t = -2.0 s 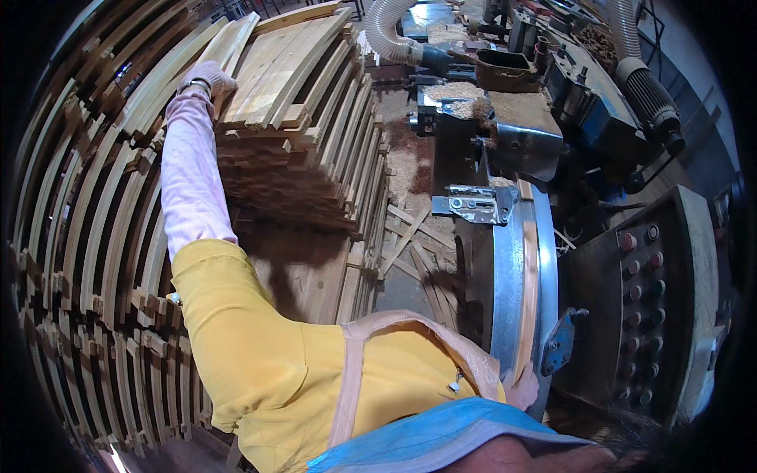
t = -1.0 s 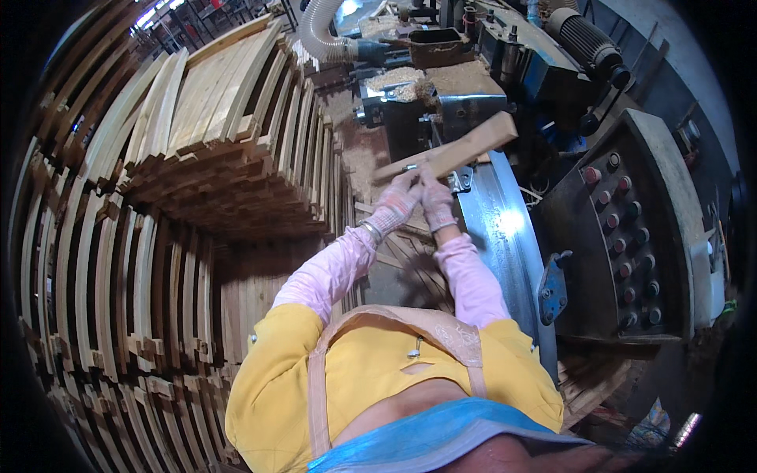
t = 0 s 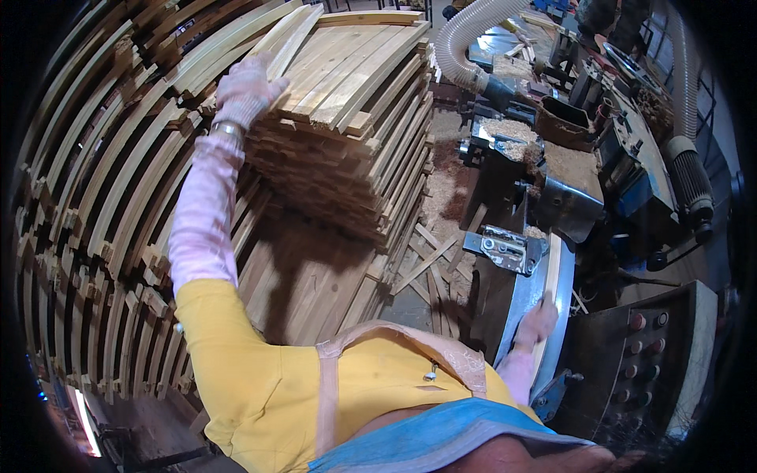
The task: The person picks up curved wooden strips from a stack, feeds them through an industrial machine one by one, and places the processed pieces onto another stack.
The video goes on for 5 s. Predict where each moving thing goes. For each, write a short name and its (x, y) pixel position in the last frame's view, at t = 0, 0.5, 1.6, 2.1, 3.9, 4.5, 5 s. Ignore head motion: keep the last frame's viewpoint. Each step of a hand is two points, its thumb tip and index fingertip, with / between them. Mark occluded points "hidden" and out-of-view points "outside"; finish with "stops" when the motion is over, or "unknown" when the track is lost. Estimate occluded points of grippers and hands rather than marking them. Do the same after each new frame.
pair of curved wooden strips: (550, 290) (555, 265) hidden hidden hidden hidden hidden
curved wooden strip: (287, 43) (294, 46) (294, 33) (445, 90) (548, 285) hidden hidden
curved wooden strip: hidden hidden hidden (254, 53) (255, 54) (504, 258) (540, 313)
pair of curved wooden strips: hidden hidden hidden (269, 54) (267, 52) (492, 188) (484, 210)
left hand: (284, 79)/(262, 60) (273, 67)/(257, 65) (279, 60)/(274, 54) (464, 210)/(449, 194) (246, 113)/(235, 78) (482, 292)/(482, 265) (463, 286)/(467, 261)
right hand: (541, 302)/(547, 291) (520, 309)/(524, 306) (516, 354)/(524, 349) (464, 270)/(495, 241) (533, 315)/(547, 313) (489, 305)/(511, 283) (516, 372)/(525, 369)

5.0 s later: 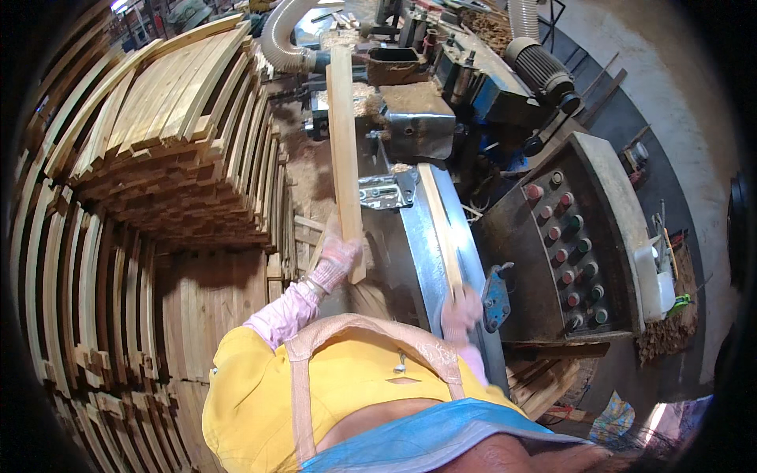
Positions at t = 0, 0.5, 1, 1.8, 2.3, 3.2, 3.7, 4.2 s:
curved wooden strip: (440, 231) (435, 189) hidden hidden hidden hidden hidden hidden
pair of curved wooden strips: (344, 163) (389, 169) (462, 211) (450, 250) (444, 199) hidden hidden hidden
curved wooden strip: (209, 83) (209, 83) (209, 83) (218, 60) (261, 54) (443, 166) (451, 275) (438, 204)
left hand: (357, 240)/(349, 217) (421, 274)/(414, 241) (391, 268)/(388, 242) (211, 85)/(208, 73) (269, 70)/(258, 62) (362, 174)/(351, 143) (188, 86)/(189, 71) (158, 146)/(157, 114)
right hand: (451, 294)/(457, 287) (409, 275)/(426, 251) (453, 292)/(473, 280) (455, 320)/(470, 306) (407, 210)/(417, 195) (442, 239)/(461, 226) (456, 350)/(470, 337) (432, 239)/(442, 230)

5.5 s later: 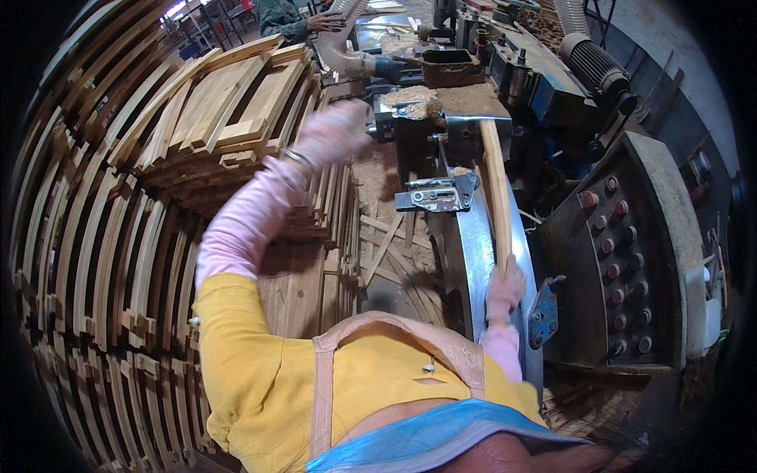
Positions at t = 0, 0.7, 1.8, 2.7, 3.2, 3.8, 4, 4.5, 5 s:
curved wooden strip: (498, 199) (496, 218) hidden hidden hidden hidden hidden hidden hidden
pair of curved wooden strips: (231, 101) (233, 81) (507, 243) (502, 252) (490, 197) hidden hidden hidden hidden
pair of curved wooden strips: hidden hidden (217, 103) (226, 90) (282, 134) (503, 284) (514, 223) (486, 239) (497, 222)
left hand: (365, 138)/(362, 109) (214, 115)/(212, 105) (444, 278)/(442, 258) (217, 112)/(211, 106) (239, 171)/(247, 139) (396, 231)/(428, 209) (372, 206)/(395, 179) (209, 118)/(199, 106) (193, 138)/(192, 133)
right hand: (498, 269)/(511, 257) (498, 262)/(510, 248) (500, 334)/(520, 321) (503, 330)/(521, 317) (468, 227)/(493, 202) (497, 354)/(518, 337) (504, 302)/(526, 288) (492, 310)/(506, 296) (497, 278)/(507, 271)

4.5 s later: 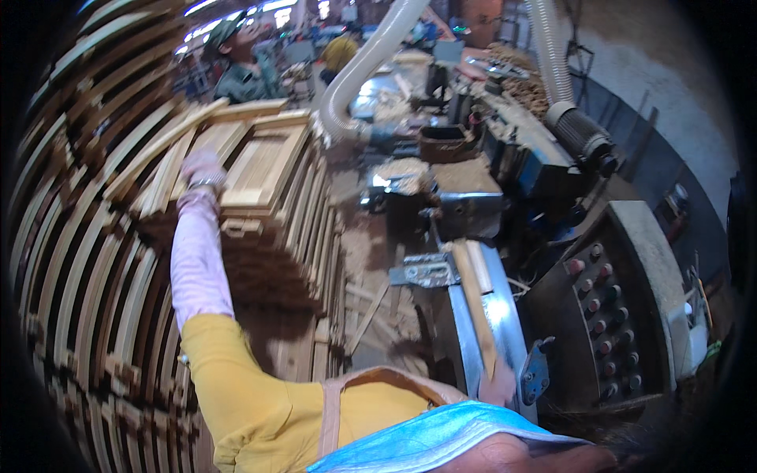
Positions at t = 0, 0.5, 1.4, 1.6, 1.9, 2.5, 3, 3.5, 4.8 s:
pair of curved wooden strips: (477, 310) (488, 294) hidden hidden hidden hidden hidden hidden hidden
pair of curved wooden strips: (219, 151) (229, 153) (474, 303) (495, 326) (483, 235) (490, 333) (481, 271) hidden hidden
curved wooden strip: hidden hidden (210, 158) (210, 158) (210, 158) (210, 149) (220, 173) (347, 259) (492, 334)
left hand: (215, 173)/(206, 158) (198, 192)/(197, 186) (454, 365)/(455, 338) (435, 361)/(431, 339) (401, 282)/(392, 249) (202, 165)/(197, 156) (180, 222)/(181, 199) (331, 255)/(348, 246) (168, 199)/(162, 185)
right hand: (484, 375)/(497, 361) (488, 346)/(498, 338) (482, 374)/(491, 357) (487, 389)/(500, 374) (484, 305)/(501, 295) (492, 406)/(510, 394) (480, 302)/(489, 295) (437, 303)/(435, 269) (494, 402)/(508, 391)

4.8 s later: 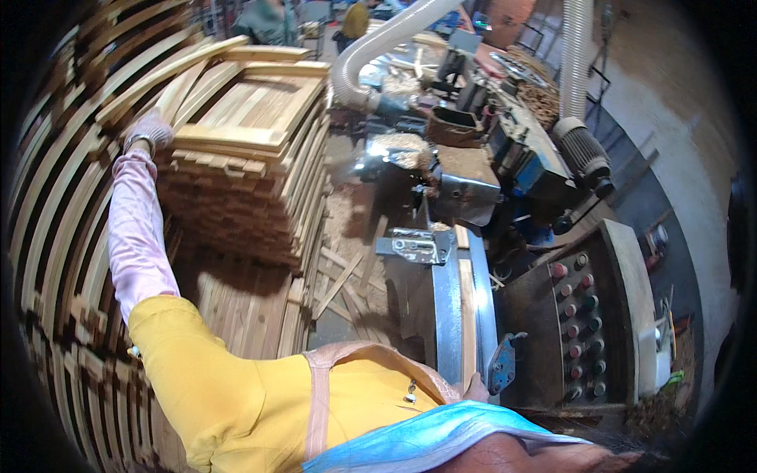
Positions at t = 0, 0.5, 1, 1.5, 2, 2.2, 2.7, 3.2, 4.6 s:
curved wooden strip: (467, 319) (469, 264) (463, 244) hidden hidden hidden hidden hidden hidden
curved wooden strip: (173, 92) (181, 159) (342, 207) (445, 332) (465, 306) (459, 272) (442, 228) hidden hidden
curved wooden strip: (181, 93) (185, 161) (298, 162) (288, 175) (314, 181) (406, 183) (462, 297) (474, 407) (470, 259)
curved wooden strip: hidden hidden (183, 240) (183, 240) (183, 240) (183, 240) (183, 240) (183, 240) (269, 222)
left hand: (160, 130)/(156, 114) (189, 255)/(166, 218) (321, 281)/(312, 254) (314, 286)/(304, 256) (331, 292)/(319, 262) (386, 287)/(384, 270) (402, 311)/(402, 285) (411, 343)/(412, 337) (307, 275)/(302, 254)
right hand: (458, 387)/(472, 379) (461, 290)/(467, 284) (363, 285)/(361, 275) (445, 409)/(470, 402) (459, 375)/(483, 371) (421, 279)/(437, 259) (405, 287)/(385, 278) (455, 342)/(437, 331) (387, 287)/(390, 261)

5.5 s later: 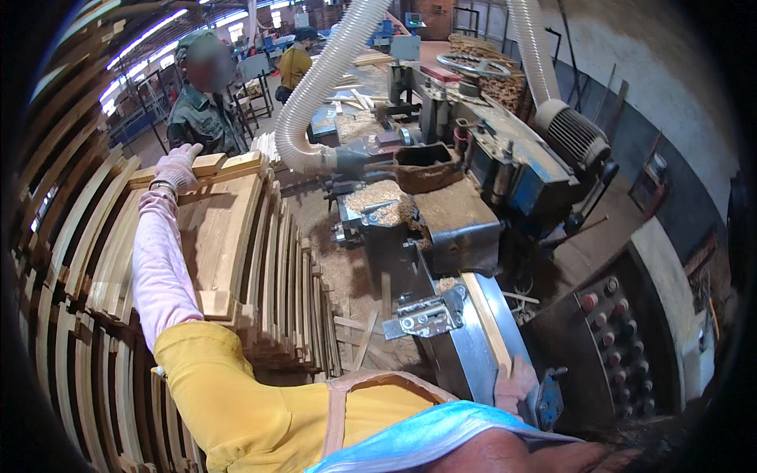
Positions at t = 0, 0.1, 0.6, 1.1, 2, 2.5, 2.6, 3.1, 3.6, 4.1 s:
curved wooden strip: (487, 323) (481, 308) hidden hidden hidden hidden hidden hidden hidden hidden
left hand: (201, 185)/(200, 149) (208, 182)/(206, 156) (211, 179)/(211, 158) (204, 188)/(207, 168) (205, 186)/(202, 160) (205, 191)/(202, 162) (205, 191)/(203, 161) stops
right hand: (499, 374)/(511, 366) (482, 337)/(492, 326) (311, 192)/(317, 172) (270, 139)/(272, 128) (276, 173)/(253, 180) (305, 198)/(295, 216) (303, 211)/(295, 225) (283, 114)/(288, 112) (288, 117)/(290, 109) (284, 107)/(299, 102)

